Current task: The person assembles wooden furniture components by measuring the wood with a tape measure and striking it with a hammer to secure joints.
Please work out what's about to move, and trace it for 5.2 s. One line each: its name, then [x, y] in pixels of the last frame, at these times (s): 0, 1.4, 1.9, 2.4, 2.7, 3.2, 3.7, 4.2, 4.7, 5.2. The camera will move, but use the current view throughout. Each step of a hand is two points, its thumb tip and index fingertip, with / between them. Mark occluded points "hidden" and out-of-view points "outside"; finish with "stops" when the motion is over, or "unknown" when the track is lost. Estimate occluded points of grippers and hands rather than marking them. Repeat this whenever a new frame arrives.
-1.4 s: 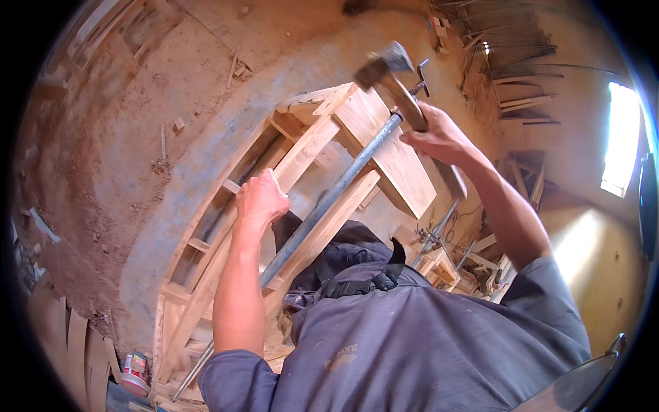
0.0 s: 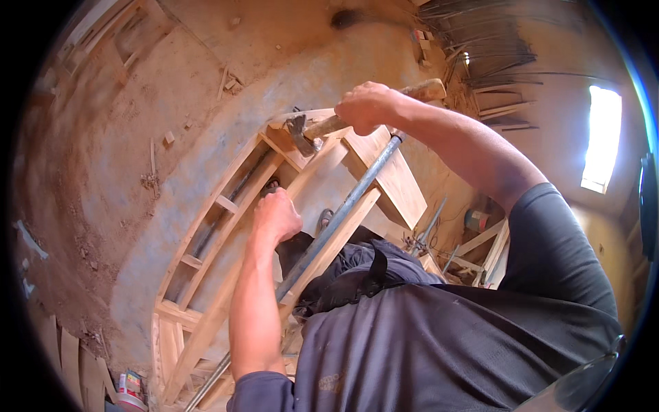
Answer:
wooden-handled hatchet hammer: [340, 122] [401, 250] [369, 273] [264, 393] [228, 399] [227, 392] outside [272, 407] outside outside
left hand: [285, 211]/[279, 200] [252, 273]/[237, 269] [295, 343]/[282, 338] [284, 392]/[277, 391] [286, 393]/[280, 391] [267, 406]/[263, 402] outside outside [175, 405]/[162, 391] [174, 407]/[158, 391]
right hand: [365, 122]/[355, 121] [399, 237]/[403, 242] [360, 269]/[367, 273] [269, 394]/[273, 392] [233, 399]/[238, 399] [225, 392]/[229, 392] outside [266, 403]/[268, 404] outside outside

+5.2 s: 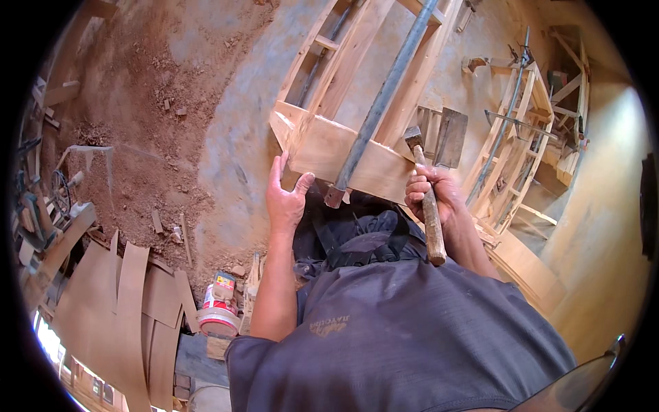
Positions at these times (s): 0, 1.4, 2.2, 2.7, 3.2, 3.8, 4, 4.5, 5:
wooden-handled hatchet hammer: [425, 183] [429, 187] [421, 189] [424, 182] [415, 172] [411, 171] stops
left hand: [315, 175]/[282, 154] [315, 174]/[271, 166] [328, 183]/[291, 166] [345, 179]/[317, 169] [331, 176]/[315, 166] [317, 178]/[312, 165] stops
right hand: [419, 166]/[424, 173] [423, 172]/[426, 177] [411, 169]/[413, 173] [410, 168]/[410, 171] [405, 167]/[403, 169] [401, 168]/[398, 170] stops

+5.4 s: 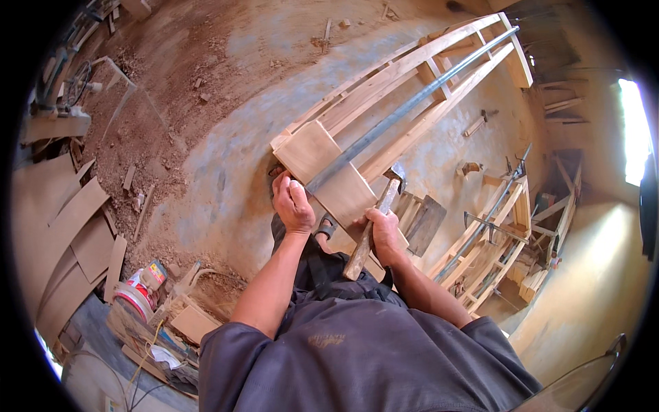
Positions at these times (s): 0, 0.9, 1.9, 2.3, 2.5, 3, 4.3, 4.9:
left hand: [294, 183]/[293, 173] [314, 151]/[307, 118] [282, 176]/[281, 150] [252, 251]/[247, 243] [255, 303]/[256, 300] [288, 340]/[299, 339] [289, 312]/[287, 290] [285, 311]/[279, 289]

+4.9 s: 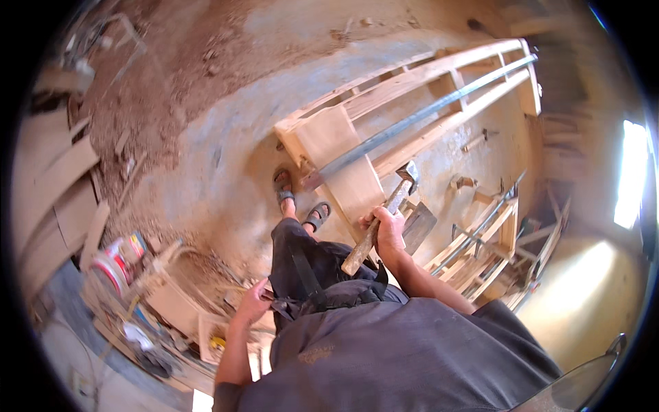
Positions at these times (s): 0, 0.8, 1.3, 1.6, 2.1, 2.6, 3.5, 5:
wooden-handled hatchet hammer: [385, 212] [384, 205] [386, 211] [383, 197] [391, 214] [394, 219] [380, 226] [380, 226]
yellow tape measure: [217, 343] [217, 343] [217, 343] [217, 343] [217, 343] [215, 336] [482, 254] [502, 129]
left hand: [273, 300]/[268, 277] [332, 139]/[324, 108] [327, 146]/[320, 113] [271, 222]/[255, 200] [248, 319]/[232, 320] [220, 324]/[210, 322] [458, 247]/[459, 233] [266, 154]/[239, 157]
right hand: [376, 210]/[374, 213] [370, 209]/[371, 210] [372, 211]/[372, 212] [372, 205]/[374, 206] [390, 223]/[396, 212] [387, 246]/[391, 224] [460, 246]/[456, 235] [484, 133]/[481, 134]

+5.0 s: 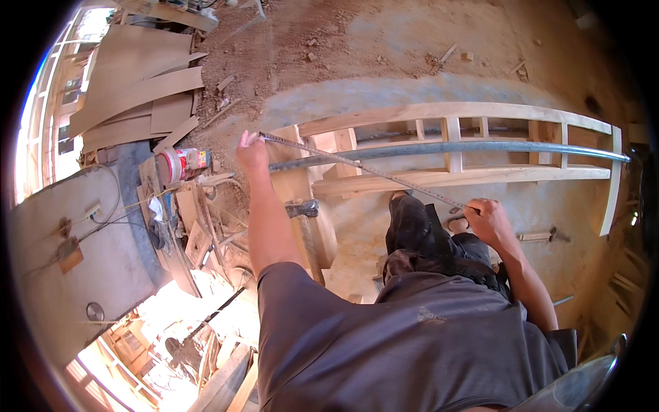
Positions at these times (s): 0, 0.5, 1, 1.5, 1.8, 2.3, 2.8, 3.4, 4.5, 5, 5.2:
yellow tape measure: [472, 212] [584, 232] [606, 249] [609, 238] [609, 238] [609, 239] [606, 249] [579, 246] [556, 252] [541, 264] [527, 254]
left hand: [260, 138]/[246, 133] [326, 213]/[314, 209] [471, 234]/[466, 229] [518, 268]/[508, 255] [514, 281]/[504, 269] [513, 284]/[501, 272] [543, 257]/[525, 246] [566, 214]/[561, 215] [545, 234]/[537, 246] [533, 245]/[527, 257] [521, 251]/[512, 260]
right hand: [470, 211]/[470, 212] [574, 227]/[570, 229] [600, 248]/[598, 246] [601, 237]/[599, 235] [601, 236]/[599, 234] [601, 235]/[598, 233] [595, 246]/[591, 245] [571, 229]/[564, 229] [612, 125]/[608, 121] [612, 126]/[610, 122] [616, 149]/[615, 146]

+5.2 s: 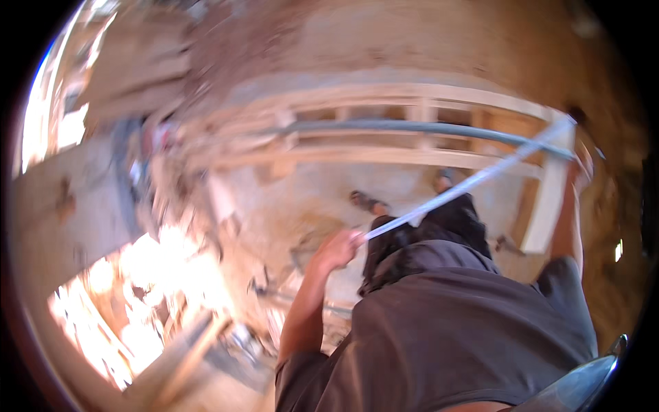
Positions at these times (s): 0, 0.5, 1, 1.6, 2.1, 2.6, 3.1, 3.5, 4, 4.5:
wooden-handled hatchet hammer: hidden [197, 210] [197, 210] [197, 210] [244, 237] [257, 248] [270, 258] [261, 266] [237, 270] [202, 203]
yellow tape measure: [348, 242] [237, 256] [199, 250] [200, 233] [209, 231] [211, 230] [207, 237] [208, 240] [241, 260] [263, 285]
left hand: [359, 241]/[351, 249] [241, 254]/[243, 254] [201, 247]/[203, 248] [201, 231]/[202, 232] [210, 229]/[211, 232] [212, 229]/[214, 232] [212, 228]/[212, 234] [216, 232]/[215, 237] [243, 257]/[246, 260] [261, 275]/[267, 280]
right hand: [564, 141]/[564, 138] [422, 216]/[416, 213] [282, 238]/[286, 236] [229, 241]/[229, 232] [285, 265]/[287, 255] [328, 300]/[329, 305] [306, 275]/[316, 272] [305, 292]/[308, 295] [274, 294]/[282, 286] [201, 200]/[202, 196]

